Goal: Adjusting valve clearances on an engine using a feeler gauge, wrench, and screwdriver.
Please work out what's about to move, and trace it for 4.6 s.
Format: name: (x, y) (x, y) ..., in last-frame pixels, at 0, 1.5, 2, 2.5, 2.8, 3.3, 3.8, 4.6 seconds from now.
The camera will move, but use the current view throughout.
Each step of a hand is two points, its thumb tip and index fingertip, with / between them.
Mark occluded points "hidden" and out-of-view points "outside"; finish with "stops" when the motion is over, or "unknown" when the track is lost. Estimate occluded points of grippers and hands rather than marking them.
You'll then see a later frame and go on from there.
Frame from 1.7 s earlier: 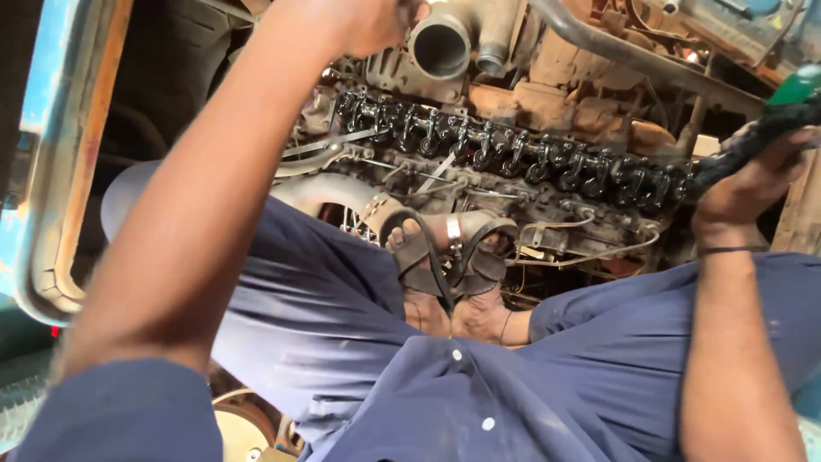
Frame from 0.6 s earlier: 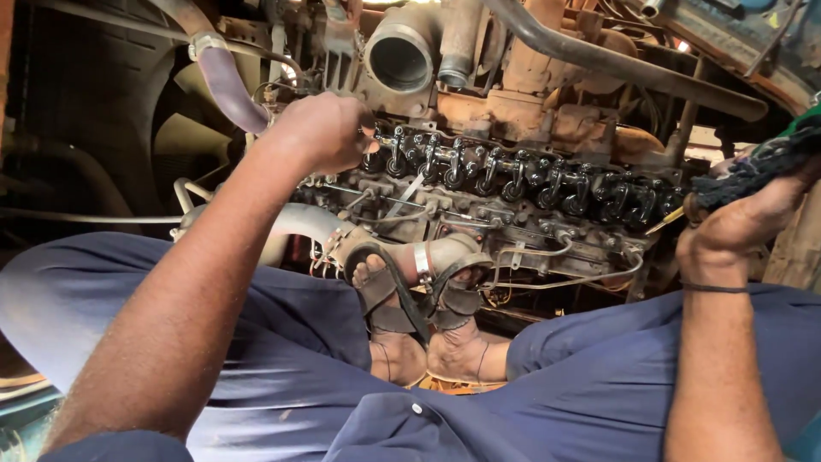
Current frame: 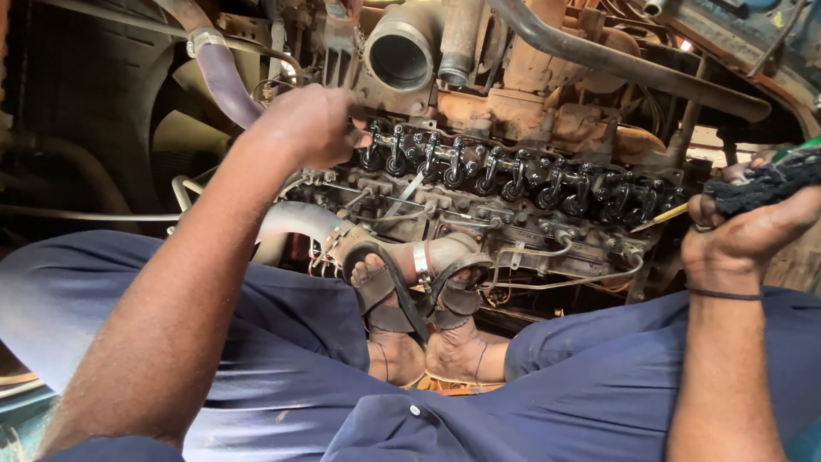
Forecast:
green-handled screwdriver with yellow shaft: (706, 200) (711, 180) (713, 177) (716, 180) (719, 186) (716, 195) (710, 199) (719, 203)
black and purple rag: (767, 185) (755, 195) (756, 191) (761, 196) (764, 204) (756, 213) (755, 219) (764, 226)
left hand: (354, 141)/(356, 123) (357, 148)/(337, 132) (353, 152)/(325, 133) (400, 223)/(383, 224) (398, 229)/(390, 229) (390, 225)/(387, 226) (407, 239)/(392, 228) (409, 246)/(395, 236)
right hand: outside/(756, 181) (766, 177)/(760, 203) (768, 177)/(763, 203) (778, 180)/(764, 196) (774, 187)/(764, 204) (771, 200)/(762, 219) (765, 201)/(753, 224) (776, 201)/(764, 223)

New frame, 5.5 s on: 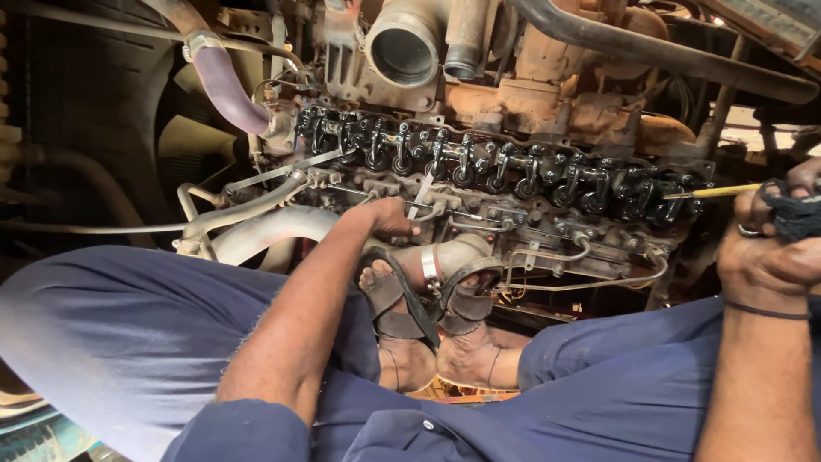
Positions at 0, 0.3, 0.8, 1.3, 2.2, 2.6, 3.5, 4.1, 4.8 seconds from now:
green-handled screwdriver with yellow shaft: (744, 189) (743, 189) (741, 190) (765, 126) outside outside stops
black and purple rag: (795, 214) (791, 215) (792, 213) (737, 178) outside outside stops
left hand: (418, 233)/(406, 227) (412, 245)/(399, 231) (401, 229)/(397, 221) (400, 220)/(397, 214) (417, 201)/(405, 191) (416, 197)/(406, 188) (424, 192)/(418, 187) (427, 196)/(415, 193) (420, 187)/(413, 184)
right hand: (809, 191)/(796, 213) (803, 185)/(796, 208) (820, 188)/(800, 205) (698, 202)/(685, 193) outside outside (397, 234)/(398, 232) (391, 249)/(390, 237) (394, 241)/(396, 230)

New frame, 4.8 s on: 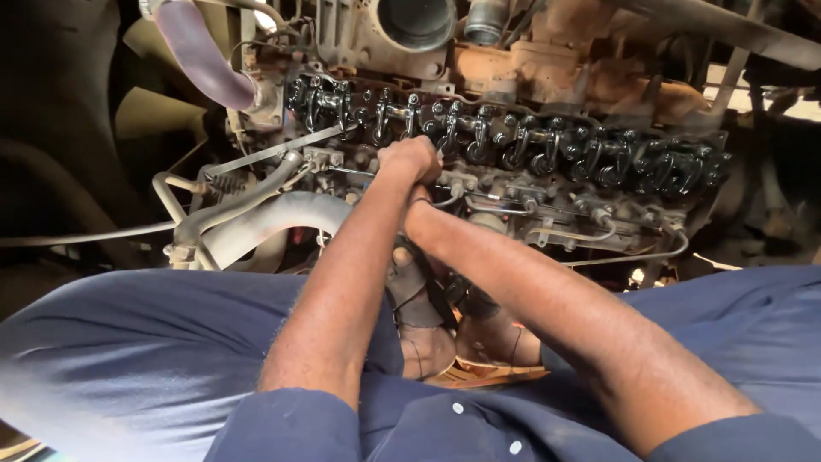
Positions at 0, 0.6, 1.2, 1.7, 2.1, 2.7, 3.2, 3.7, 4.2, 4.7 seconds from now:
black and purple rag: outside outside outside outside outside outside (673, 146) outside (745, 125) (655, 145)
long steel feeler gauge strip: (436, 157) (433, 157) (429, 162) (425, 165) (422, 169) outside (461, 231) (544, 197) (493, 208) (459, 177)
left hand: (437, 166)/(426, 161) (442, 162)/(428, 159) (442, 165)/(426, 162) (438, 181)/(431, 170) (435, 171)/(425, 167) outside (631, 153)/(673, 65) (661, 162)/(690, 56) (615, 227)/(659, 152) (649, 178)/(633, 95)
right hand: (385, 219)/(385, 205) (372, 215)/(378, 201) (363, 221)/(363, 198) (375, 223)/(373, 203) (491, 210)/(472, 201) outside (681, 131)/(637, 120) outside (748, 101)/(727, 86) (684, 124)/(632, 125)

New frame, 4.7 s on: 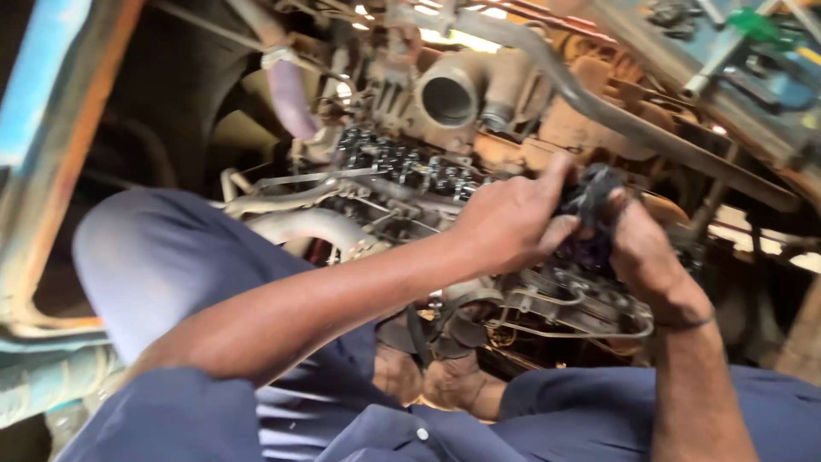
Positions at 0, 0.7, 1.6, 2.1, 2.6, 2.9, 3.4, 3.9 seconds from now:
black and purple rag: (591, 209) (576, 221) (570, 208) (586, 221) (578, 223) (571, 196) (496, 115) (418, 56)
long steel feeler gauge strip: (443, 205) (420, 228) (492, 292) (508, 313) (523, 320) (531, 299) (504, 211) (606, 230)
left hand: (572, 225)/(563, 164) (545, 221)/(547, 185) (577, 186)/(576, 182) (582, 196)/(579, 222) (596, 193)/(591, 206) (586, 176)/(575, 161) (492, 85)/(501, 92) outside/(411, 5)
right hand: (609, 195)/(579, 193) (589, 222)/(580, 204) (562, 219)/(578, 221) (575, 213)/(591, 217) (583, 203)/(590, 207) (593, 195)/(592, 184) (509, 225)/(495, 237) (590, 210)/(563, 224)

